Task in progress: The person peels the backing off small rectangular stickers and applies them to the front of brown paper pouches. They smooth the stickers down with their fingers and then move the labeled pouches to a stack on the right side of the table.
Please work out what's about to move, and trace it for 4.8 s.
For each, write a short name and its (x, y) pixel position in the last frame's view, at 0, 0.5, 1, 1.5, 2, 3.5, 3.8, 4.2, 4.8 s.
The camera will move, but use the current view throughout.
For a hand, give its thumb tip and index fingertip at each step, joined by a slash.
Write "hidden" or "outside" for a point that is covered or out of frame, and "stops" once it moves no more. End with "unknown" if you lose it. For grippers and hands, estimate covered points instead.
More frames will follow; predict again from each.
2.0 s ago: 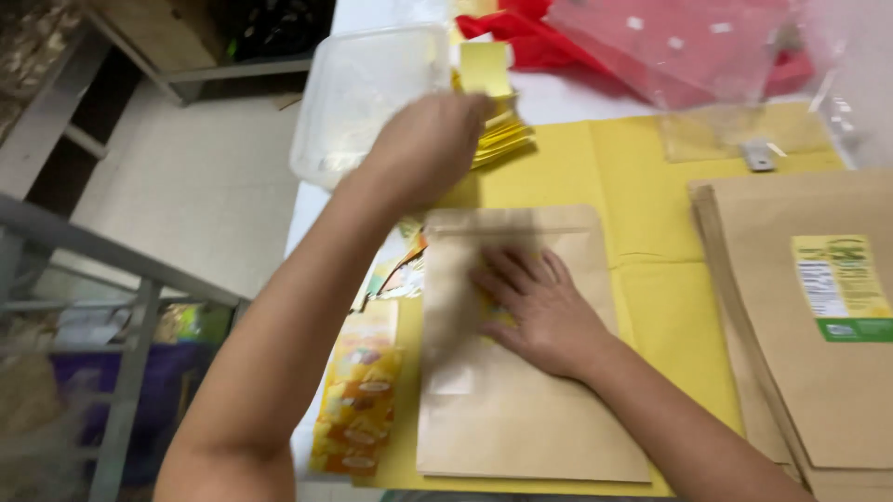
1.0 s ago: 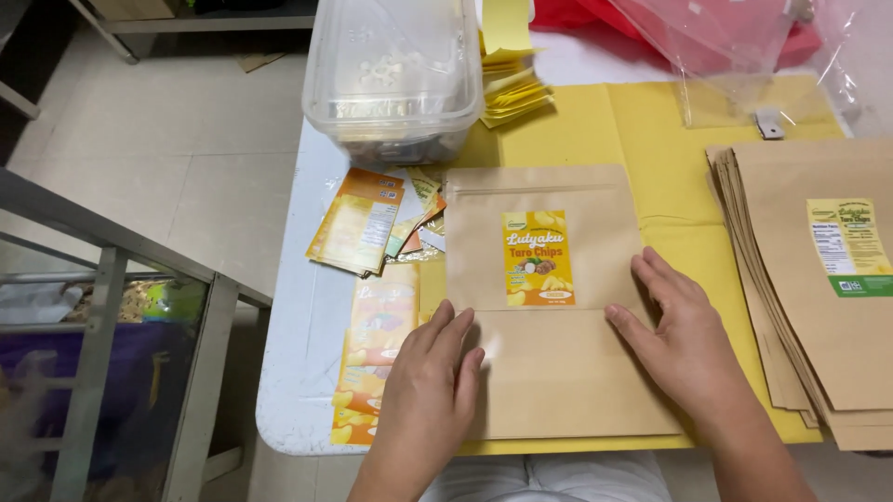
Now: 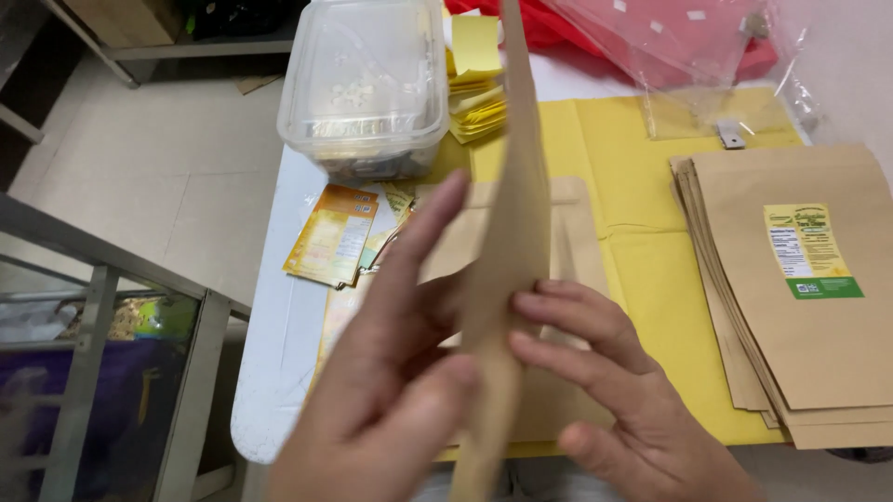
brown paper pouch: (509, 251) (522, 326) (528, 331) stops
orange nutrition facts sticker: (328, 244) (328, 244) (334, 236) (318, 230) (506, 317) (547, 344) stops
left hand: (466, 365)/(464, 183) (425, 348)/(419, 274) (341, 263)/(304, 268) (299, 254)/(284, 261) (480, 312)/(487, 296) (494, 312)/(501, 320) (499, 315)/(504, 318) (492, 322)/(497, 323) (492, 326)/(489, 331)
right hand: (573, 437)/(515, 342) (531, 361)/(507, 313) (522, 368)/(501, 316) (522, 368)/(503, 317) (493, 326)/(472, 273) (505, 310)/(512, 307) (505, 309)/(509, 308) (508, 318)/(510, 314) (511, 319)/(512, 317)

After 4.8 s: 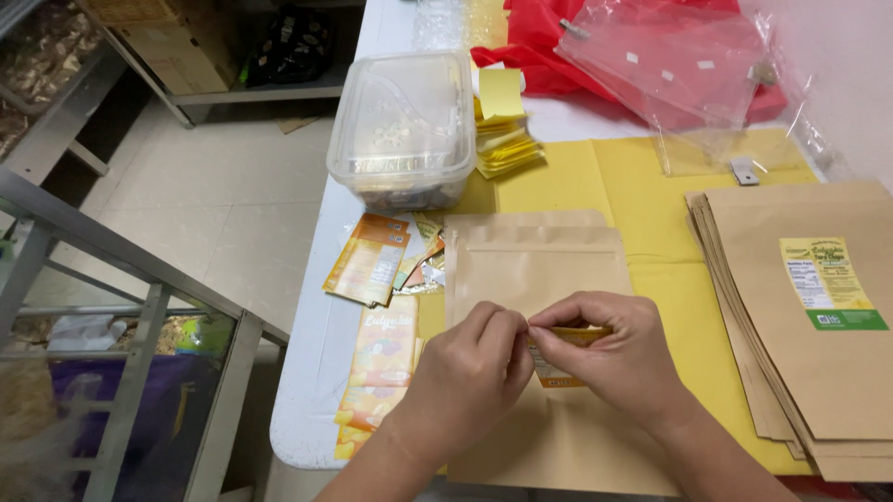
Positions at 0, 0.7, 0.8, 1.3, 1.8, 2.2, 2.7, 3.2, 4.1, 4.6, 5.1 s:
orange nutrition facts sticker: (562, 358) (571, 371) (571, 370) (571, 367) (567, 366) (565, 366) (568, 374) (569, 376) (573, 372) stops
left hand: (515, 338)/(512, 342) (519, 338)/(525, 347) (519, 338)/(525, 346) (522, 338)/(524, 341) (512, 334)/(514, 336) (512, 335)/(515, 337) (513, 346)/(516, 360) (515, 353)/(517, 359) (526, 347)/(528, 346) stops
right hand: (532, 333)/(533, 330) (533, 343)/(532, 328) (532, 343)/(533, 329) (532, 340)/(533, 326) (527, 330)/(533, 332) (528, 333)/(532, 332) (531, 347)/(535, 346) (532, 352)/(537, 348) (536, 351)/(538, 335) stops

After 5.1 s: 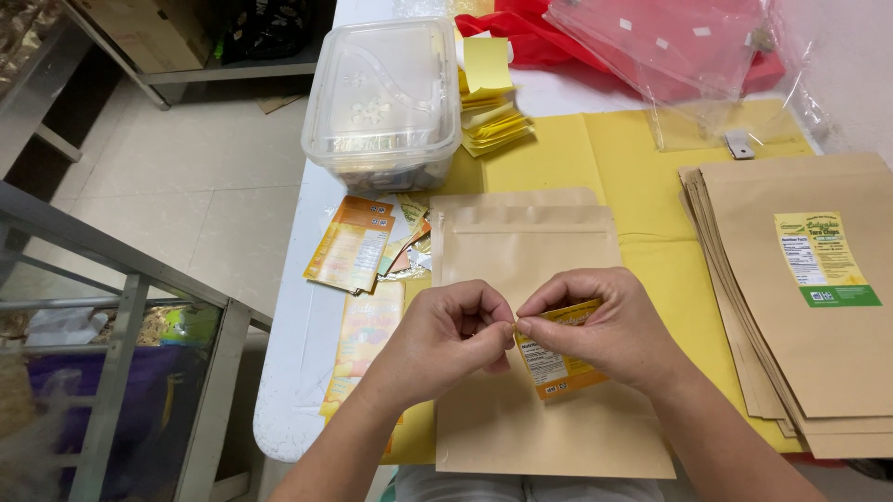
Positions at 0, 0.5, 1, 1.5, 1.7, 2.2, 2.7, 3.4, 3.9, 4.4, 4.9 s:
orange nutrition facts sticker: (561, 353) (561, 355) (561, 356) (544, 341) (536, 309) (524, 310) (545, 279) (530, 297) (537, 347) (527, 310) (530, 310)
yellow sticker backing paper: hidden hidden hidden hidden (517, 270) (505, 284) (485, 273) (522, 270) hidden hidden hidden
left hand: (513, 336)/(515, 335) (509, 337)/(514, 337) (510, 337)/(512, 337) (501, 324)/(508, 325) (503, 318)/(502, 327) (486, 323)/(479, 331) (474, 284)/(465, 299) (469, 309)/(494, 278) (520, 338)/(516, 352) (503, 297)/(486, 274) (504, 297)/(495, 283)
right hand: (524, 332)/(522, 317) (525, 336)/(520, 321) (523, 336)/(521, 321) (509, 319)/(525, 253) (523, 312)/(541, 278) (534, 309)/(527, 311) (562, 312)/(555, 302) (560, 361)/(556, 263) (555, 329)/(559, 353) (549, 293)/(564, 321) (549, 280)/(571, 314)

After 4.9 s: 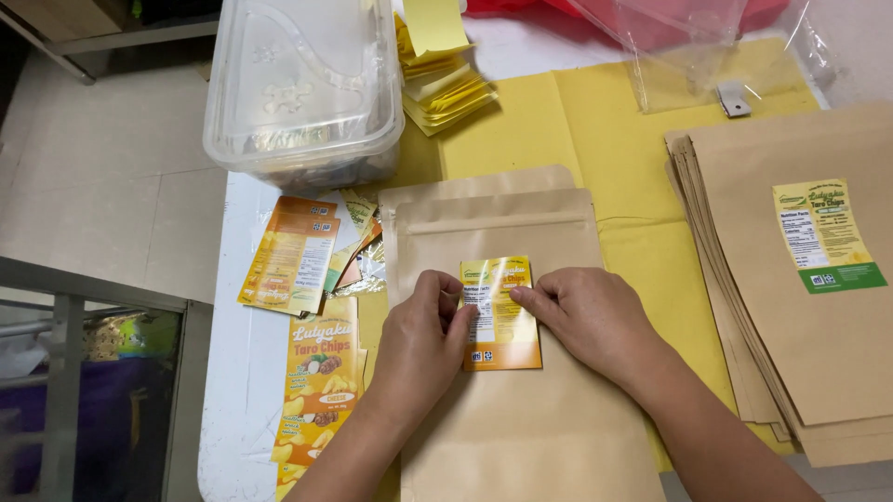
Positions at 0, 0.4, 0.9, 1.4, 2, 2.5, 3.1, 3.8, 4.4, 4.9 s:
yellow sticker backing paper: hidden hidden hidden hidden hidden hidden (459, 319) outside outside (434, 31)
left hand: (468, 311)/(456, 294) (468, 311)/(463, 303) (466, 313)/(466, 300) (464, 309)/(464, 293) (472, 322)/(482, 284) (470, 324)/(455, 265) (469, 411)/(460, 411) outside (418, 16)/(438, 5) (442, 216)/(433, 221)
right hand: (517, 289)/(544, 323) (514, 293)/(569, 321) (515, 296)/(568, 322) (518, 296)/(549, 326) (508, 329)/(496, 285) (517, 316)/(523, 265) (485, 268)/(459, 276) (463, 295)/(457, 283) (458, 384)/(441, 313) (512, 316)/(502, 278)

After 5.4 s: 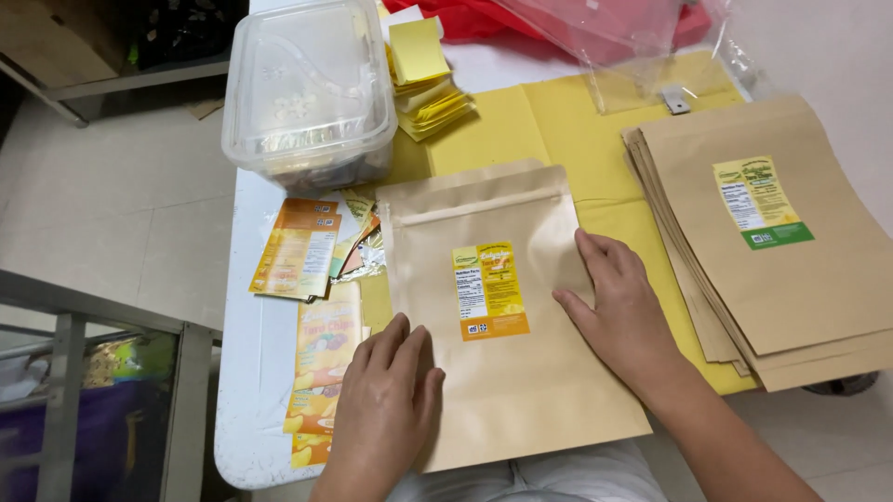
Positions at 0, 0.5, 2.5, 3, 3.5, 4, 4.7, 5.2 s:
brown paper pouch: (505, 312) (732, 229) (744, 235) (674, 269) stops
orange nutrition facts sticker: (490, 290) (677, 193) (742, 213) (666, 243) stops
yellow Taro Chips sticker: (326, 337) (326, 337) (326, 337) (325, 346) (318, 344) (300, 364) (313, 360) (322, 358)
left hand: (434, 373)/(422, 332) (407, 370)/(394, 333) (300, 367)/(284, 339) (340, 375)/(292, 361) (341, 361)/(285, 342) (304, 380)/(263, 362) (323, 381)/(278, 370) (334, 382)/(287, 369)
right hand: (561, 295)/(580, 235) (798, 274)/(839, 180) (788, 198)/(780, 190) (659, 265)/(659, 211) (478, 319)/(467, 253) (478, 325)/(462, 267) (458, 325)/(447, 277) (346, 337)/(339, 299)

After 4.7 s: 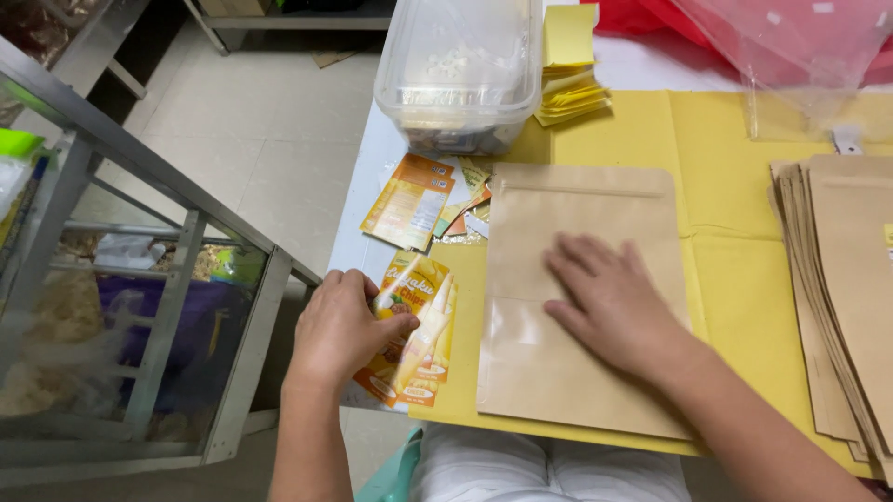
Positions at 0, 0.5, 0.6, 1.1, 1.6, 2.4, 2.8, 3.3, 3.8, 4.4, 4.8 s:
yellow Taro Chips sticker: (407, 300) (415, 300) (416, 299) (503, 255) (601, 244) (624, 263) (626, 262) (628, 254) stops
left hand: (411, 322)/(373, 301) (418, 327)/(379, 303) (418, 325)/(381, 295) (420, 296)/(388, 260) (576, 196)/(576, 194) (580, 227)/(586, 229) (582, 233)/(587, 235) stops
right hand: (548, 306)/(545, 259) (441, 287)/(438, 252) (442, 276)/(433, 257) (542, 221)/(531, 216) (601, 202)/(613, 156) (586, 233)/(598, 220) (592, 236)/(601, 222) (599, 235)/(606, 222) (602, 238)/(607, 223) (597, 232)/(610, 233) (598, 239)/(610, 238)

